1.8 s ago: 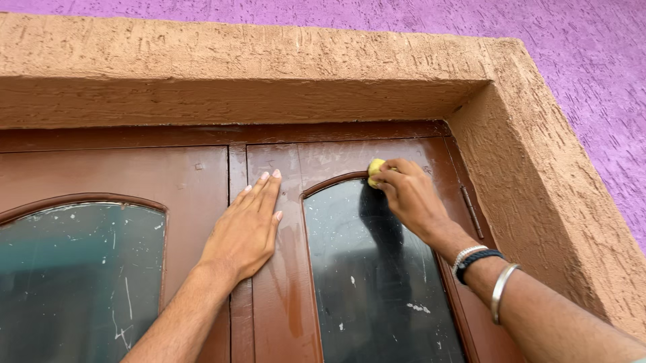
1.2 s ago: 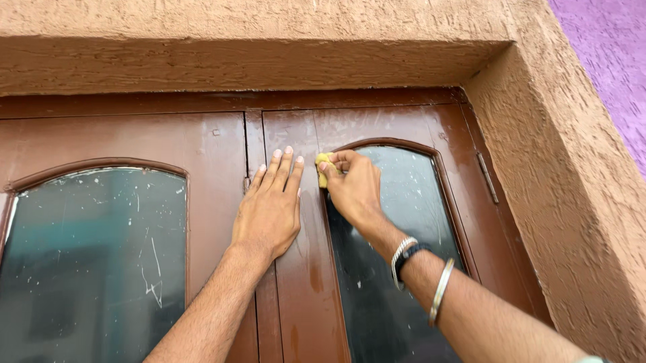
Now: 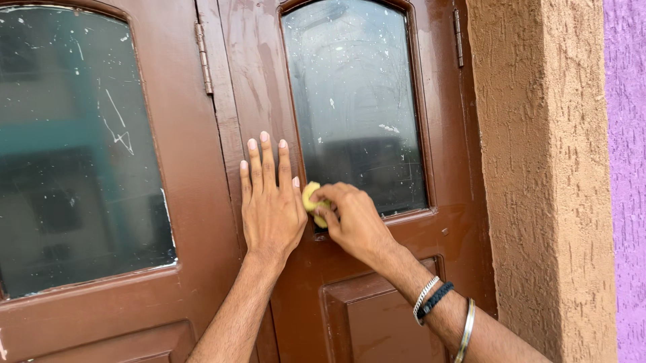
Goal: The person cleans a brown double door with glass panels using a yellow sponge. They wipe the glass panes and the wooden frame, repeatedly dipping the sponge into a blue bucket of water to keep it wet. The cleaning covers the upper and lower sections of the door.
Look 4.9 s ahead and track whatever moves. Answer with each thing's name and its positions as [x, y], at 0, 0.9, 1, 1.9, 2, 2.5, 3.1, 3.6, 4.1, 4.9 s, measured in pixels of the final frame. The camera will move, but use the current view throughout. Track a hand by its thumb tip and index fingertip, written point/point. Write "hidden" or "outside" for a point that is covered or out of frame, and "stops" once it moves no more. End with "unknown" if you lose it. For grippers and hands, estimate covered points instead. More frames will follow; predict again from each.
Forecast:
yellow sponge: [314, 201] [398, 208] [416, 205] [323, 216] [320, 210] [323, 204] [322, 206] [321, 216] [334, 216] [355, 207]
right hand: [318, 208]/[317, 200] [418, 218]/[406, 206] [427, 214]/[423, 203] [332, 232]/[322, 215] [336, 222]/[326, 212] [327, 218]/[322, 207] [326, 223]/[323, 213] [336, 232]/[326, 223] [344, 235]/[334, 229] [365, 224]/[360, 216]

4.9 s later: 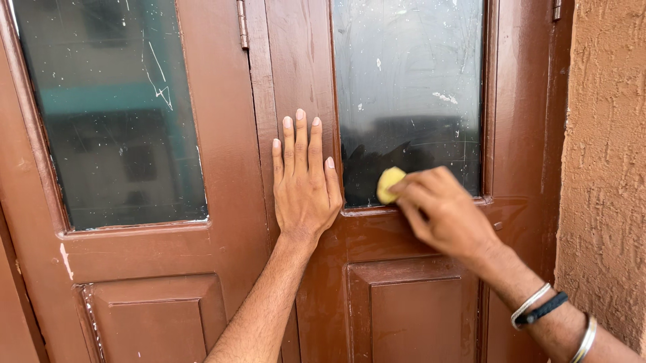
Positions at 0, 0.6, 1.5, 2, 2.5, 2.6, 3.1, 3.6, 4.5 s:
yellow sponge: [391, 185] [452, 149] [445, 169] [449, 179] [494, 159] [524, 152] [486, 187] [491, 198] [483, 189]
right hand: [400, 205]/[396, 196] [455, 162]/[458, 148] [453, 183]/[454, 168] [461, 195]/[461, 182] [501, 169]/[511, 157] [526, 158]/[538, 153] [490, 214]/[480, 197] [498, 220]/[496, 205] [493, 216]/[489, 201]

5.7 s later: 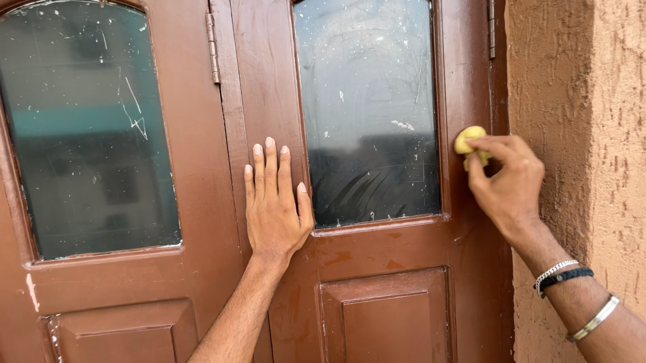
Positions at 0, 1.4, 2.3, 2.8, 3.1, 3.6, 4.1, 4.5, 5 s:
yellow sponge: [471, 143] [440, 112] [453, 82] [447, 78] [462, 32] [456, 25] [437, 24] [436, 21] outside
left hand: [298, 186]/[281, 150] [303, 81]/[281, 34] stops
right hand: [473, 151]/[477, 144] [450, 127]/[446, 117] [459, 93]/[459, 83] [454, 90]/[454, 80] [465, 42]/[465, 34] [462, 35]/[463, 23] [447, 33]/[444, 22] [448, 35]/[445, 25] outside

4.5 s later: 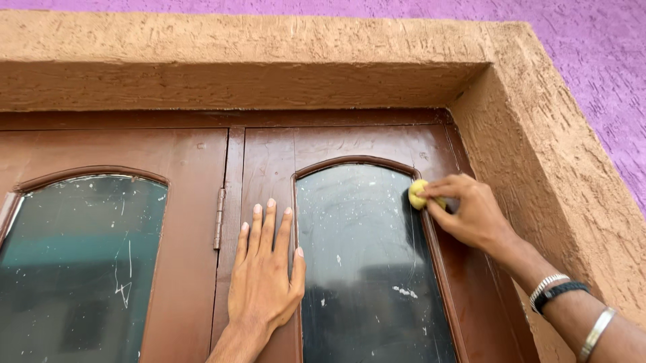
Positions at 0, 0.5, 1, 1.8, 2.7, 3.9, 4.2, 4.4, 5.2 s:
yellow sponge: [420, 194] [417, 162] [402, 136] outside outside outside outside outside [405, 321]
left hand: [296, 252]/[283, 210] [301, 249]/[283, 209] [300, 246]/[283, 206] outside outside outside outside outside [413, 345]/[403, 318]
right hand: [433, 205]/[429, 197] [424, 169]/[421, 160] [411, 143]/[403, 138] outside outside outside outside outside outside/[480, 318]

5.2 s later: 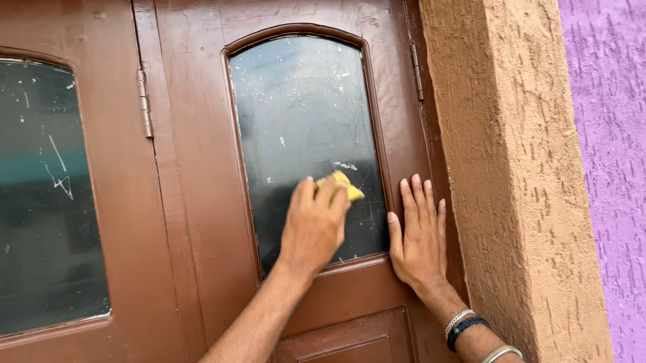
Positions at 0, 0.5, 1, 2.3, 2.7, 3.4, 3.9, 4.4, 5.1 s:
yellow sponge: [341, 187] [367, 214] [376, 217] outside outside outside outside outside outside
left hand: [347, 204]/[340, 184] [359, 233]/[367, 216] [367, 234]/[376, 219] outside outside outside outside outside outside
right hand: [394, 214]/[406, 180] [393, 216]/[406, 182] [394, 217]/[406, 184] outside outside outside outside outside outside

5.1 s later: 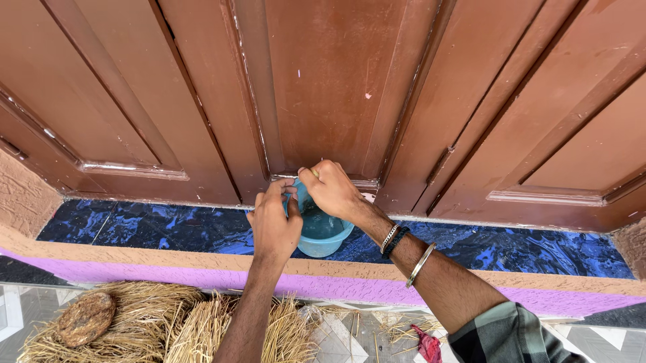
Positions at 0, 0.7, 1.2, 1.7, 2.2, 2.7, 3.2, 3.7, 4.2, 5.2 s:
yellow sponge: [315, 173] [348, 175] [610, 115] hidden hidden outside hidden hidden hidden hidden
left hand: [292, 202]/[292, 184] [318, 178]/[321, 147] [542, 101]/[571, 65] unknown
right hand: [302, 170]/[325, 190] [349, 191]/[347, 155] [597, 142]/[625, 96] unknown

